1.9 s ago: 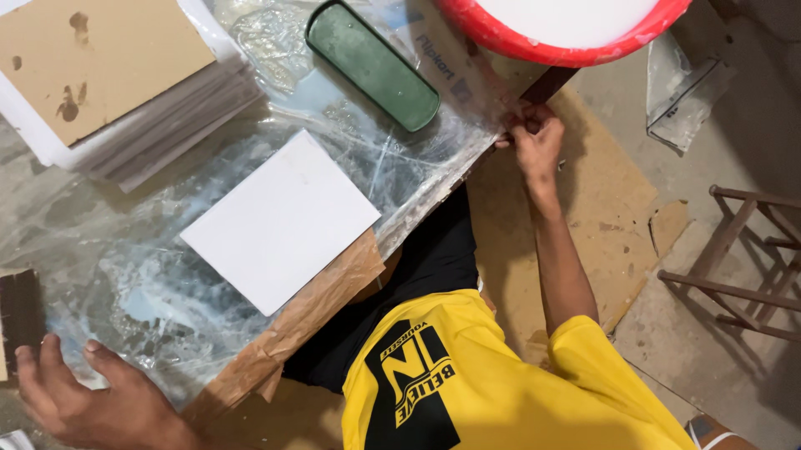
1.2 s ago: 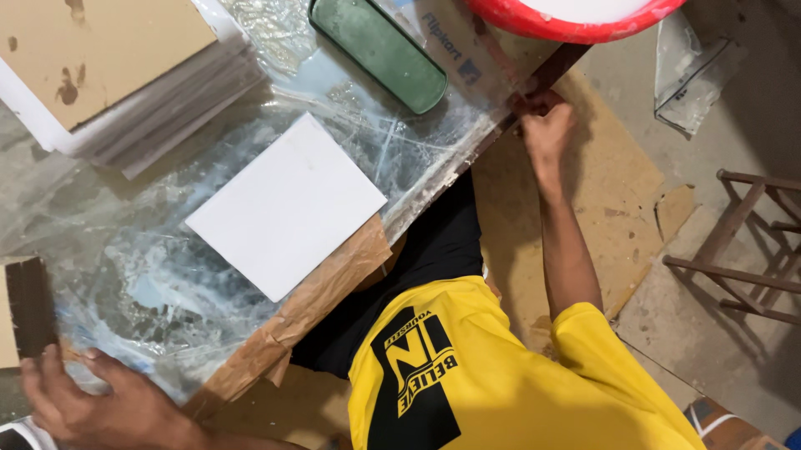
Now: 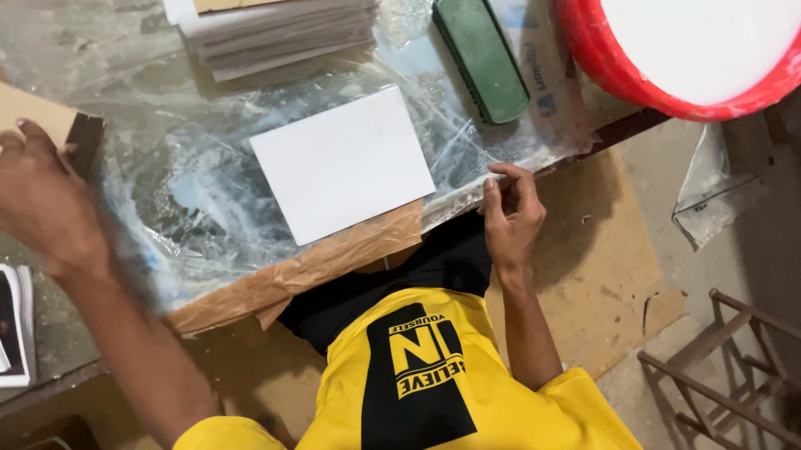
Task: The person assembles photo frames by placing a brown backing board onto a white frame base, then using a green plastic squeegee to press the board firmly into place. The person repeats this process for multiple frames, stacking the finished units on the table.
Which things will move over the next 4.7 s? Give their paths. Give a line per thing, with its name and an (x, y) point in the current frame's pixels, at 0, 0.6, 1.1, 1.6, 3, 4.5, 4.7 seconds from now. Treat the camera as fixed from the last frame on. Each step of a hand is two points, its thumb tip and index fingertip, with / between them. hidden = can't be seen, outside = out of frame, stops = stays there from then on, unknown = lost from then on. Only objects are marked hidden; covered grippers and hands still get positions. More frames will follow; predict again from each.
brown backing board: (31, 122) (336, 194) (331, 179) (335, 178) (331, 165) (336, 157) (338, 148)
left hand: (52, 152)/(27, 132) (283, 223)/(290, 199) (332, 242)/(316, 214) (327, 242)/(315, 214) (285, 166)/(240, 137) (280, 150)/(240, 140) (284, 143)/(245, 131)
right hand: (490, 181)/(495, 167) (415, 201)/(416, 149) (404, 174)/(402, 144) (406, 175)/(402, 145) (351, 182)/(346, 144) (348, 172)/(344, 140) (349, 164)/(346, 134)

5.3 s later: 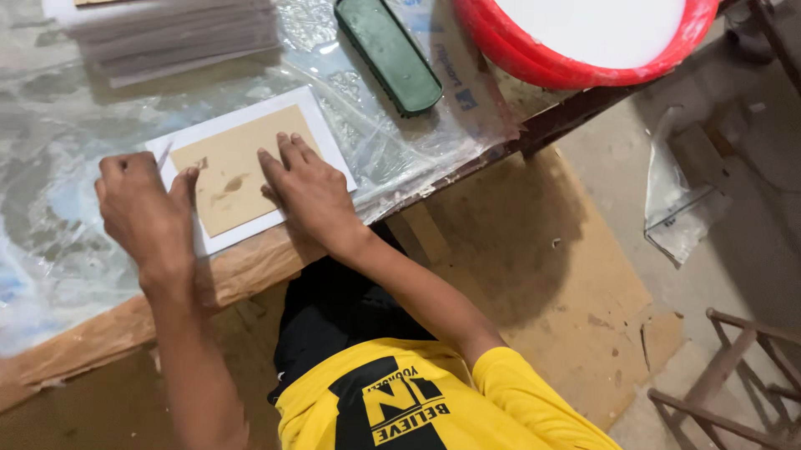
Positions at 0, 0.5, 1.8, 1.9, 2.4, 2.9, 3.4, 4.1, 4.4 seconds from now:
green plastic brush: (388, 53) (388, 53) (388, 53) (388, 53) (422, 80) (424, 96) (328, 132) (263, 121) (400, 79)
brown backing board: (247, 170) (247, 178) outside stops
white paper sheet: (249, 170) (247, 179) (189, 6) stops
left hand: (191, 178)/(156, 168) (155, 178)/(138, 163) (112, 72)/outside (173, 162)/(121, 86) (210, 248)/(170, 178) (214, 250)/(175, 178) (210, 235)/(183, 181) (266, 278)/(248, 249) outside
right hand: (265, 191)/(264, 151) (262, 196)/(256, 158) (437, 185)/(444, 158) (396, 121)/(413, 79) (399, 91)/(428, 50) (402, 132)/(409, 81) (315, 176)/(313, 119) (268, 168)/(257, 112) (385, 119)/(387, 79)

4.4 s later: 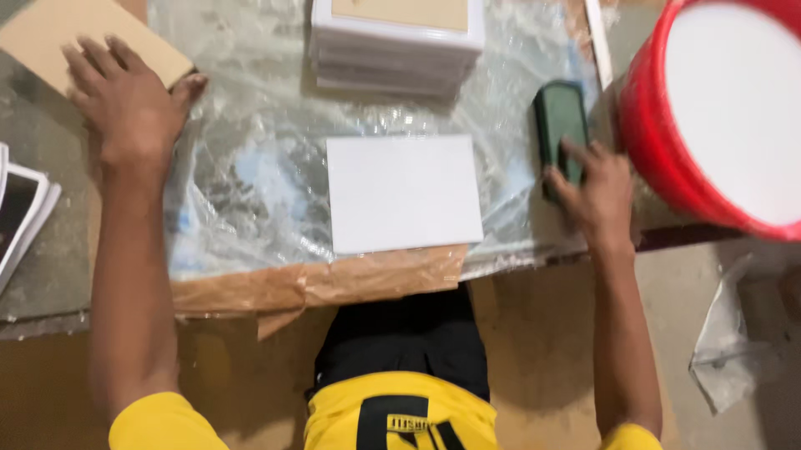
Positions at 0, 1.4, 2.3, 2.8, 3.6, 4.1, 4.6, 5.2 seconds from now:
green plastic brush: (562, 138) (582, 132) stops
brown backing board: (94, 48) (428, 103) (464, 138) (460, 159) (471, 171) (482, 168) (456, 161) (448, 162)
white paper sheet: (403, 193) (403, 193) (403, 193) (414, 183) (420, 179) stops
left hand: (208, 78)/(115, 37) (363, 235)/(384, 204) (371, 170)/(342, 127) (360, 160)/(335, 145) (365, 197)/(344, 167) (327, 238)/(352, 212) (340, 238)/(347, 225) (349, 228)/(347, 219)
right hand: (546, 169)/(564, 136) (470, 214)/(470, 189) (432, 214)/(433, 187) (432, 212)/(431, 184) stops

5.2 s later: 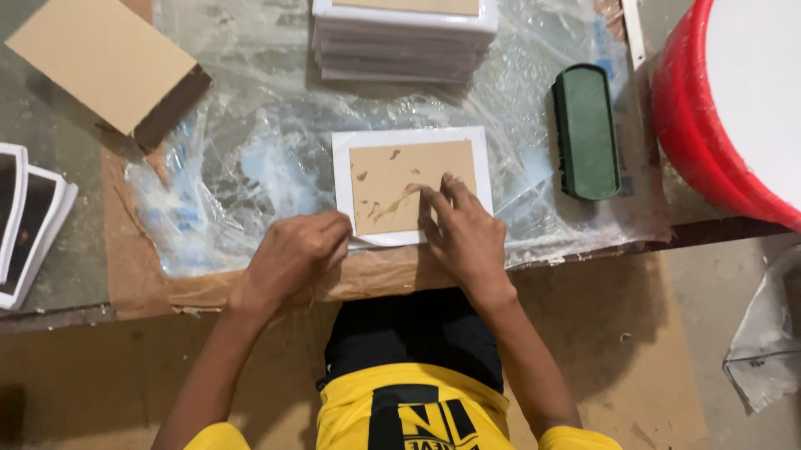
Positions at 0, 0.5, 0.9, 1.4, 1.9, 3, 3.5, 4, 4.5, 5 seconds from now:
brown backing board: (413, 188) (412, 179) (406, 179) (413, 180) (412, 183) (495, 87) hidden hidden hidden hidden
white paper sheet: (413, 186) (409, 180) (408, 180) (413, 183) (413, 186) (496, 89) hidden hidden hidden hidden
white paper sheet: hidden (331, 152) hidden hidden hidden (402, 186) (401, 193) (397, 178) (403, 188) (403, 189)
left hand: (344, 240)/(342, 231) (365, 205)/(347, 180) (374, 199)/(337, 122) (369, 198)/(338, 134) (372, 213)/(336, 125) (356, 195)/(313, 141) (368, 211)/(327, 153) (375, 225)/(351, 167) (380, 243)/(357, 194) (380, 248)/(359, 200)
right hand: (428, 216)/(427, 190) (426, 219)/(430, 187) (433, 228)/(430, 203) (464, 226)/(452, 209) (468, 192)/(474, 154) (549, 120)/(559, 67) unknown

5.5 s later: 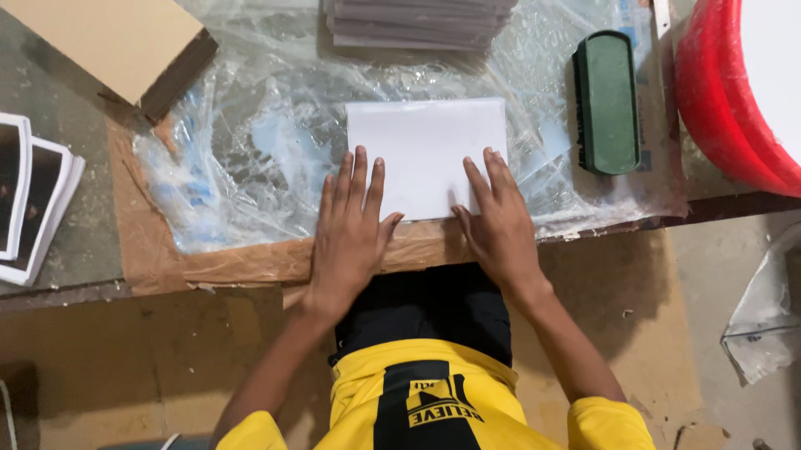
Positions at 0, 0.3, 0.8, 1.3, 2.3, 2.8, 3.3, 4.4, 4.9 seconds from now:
green plastic brush: (607, 103) (607, 103) (607, 93) (598, 101) (612, 86) (638, 77) (667, 68) (581, 94) (623, 103)
left hand: (403, 214)/(378, 161) (414, 275)/(383, 223) (374, 235)/(373, 196) (378, 198)/(358, 125) (376, 196)/(360, 126) (383, 195)/(363, 125) (384, 197)/(365, 125) (379, 196)/(362, 122) (375, 196)/(359, 125)
right hand: (457, 210)/(468, 167) (520, 267)/(535, 248) (577, 130)/(626, 102) (572, 136)/(618, 118) (578, 140)/(615, 77) unknown

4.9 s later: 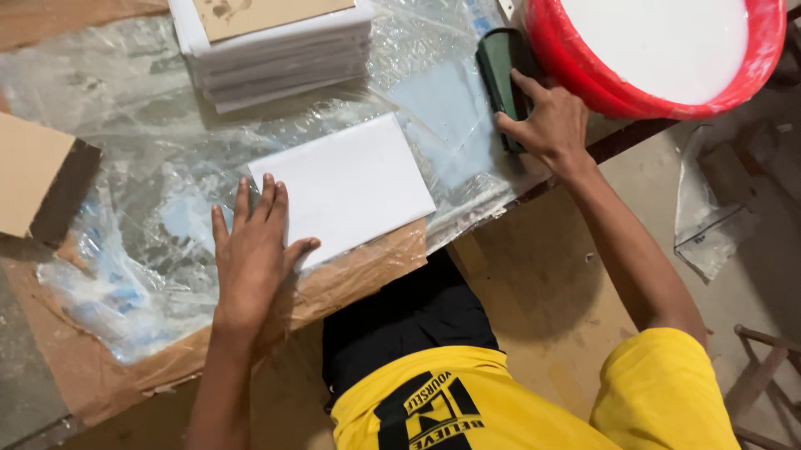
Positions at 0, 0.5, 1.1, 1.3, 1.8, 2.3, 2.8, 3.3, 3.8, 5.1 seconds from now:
green plastic brush: (511, 87) (356, 149) (362, 171) (201, 235) (462, 102) (476, 86) stops
brown backing board: (28, 172) (28, 172) (28, 172) (28, 172) outside outside (330, 171) (337, 196) (341, 194) (345, 195)
white paper sheet: (342, 190) (342, 190) (342, 190) (342, 190) (342, 190) (342, 190) (342, 190) (342, 190) (342, 190) (350, 204)
left hand: (319, 244)/(280, 184) (317, 248)/(279, 186) (464, 244)/(460, 209) (461, 251)/(458, 213) (69, 160)/(28, 210) (51, 145)/(6, 161) (293, 235)/(297, 204) (320, 270)/(324, 229) (329, 259)/(320, 218) (281, 199)/(256, 193)
right hand: (504, 116)/(520, 71) (353, 195)/(351, 134) (343, 216)/(345, 138) (223, 281)/(201, 205) (446, 146)/(459, 111) (398, 194)/(388, 167) (429, 192)/(416, 174) (407, 215)/(399, 180) (411, 212)/(404, 183) (362, 227)/(348, 178)

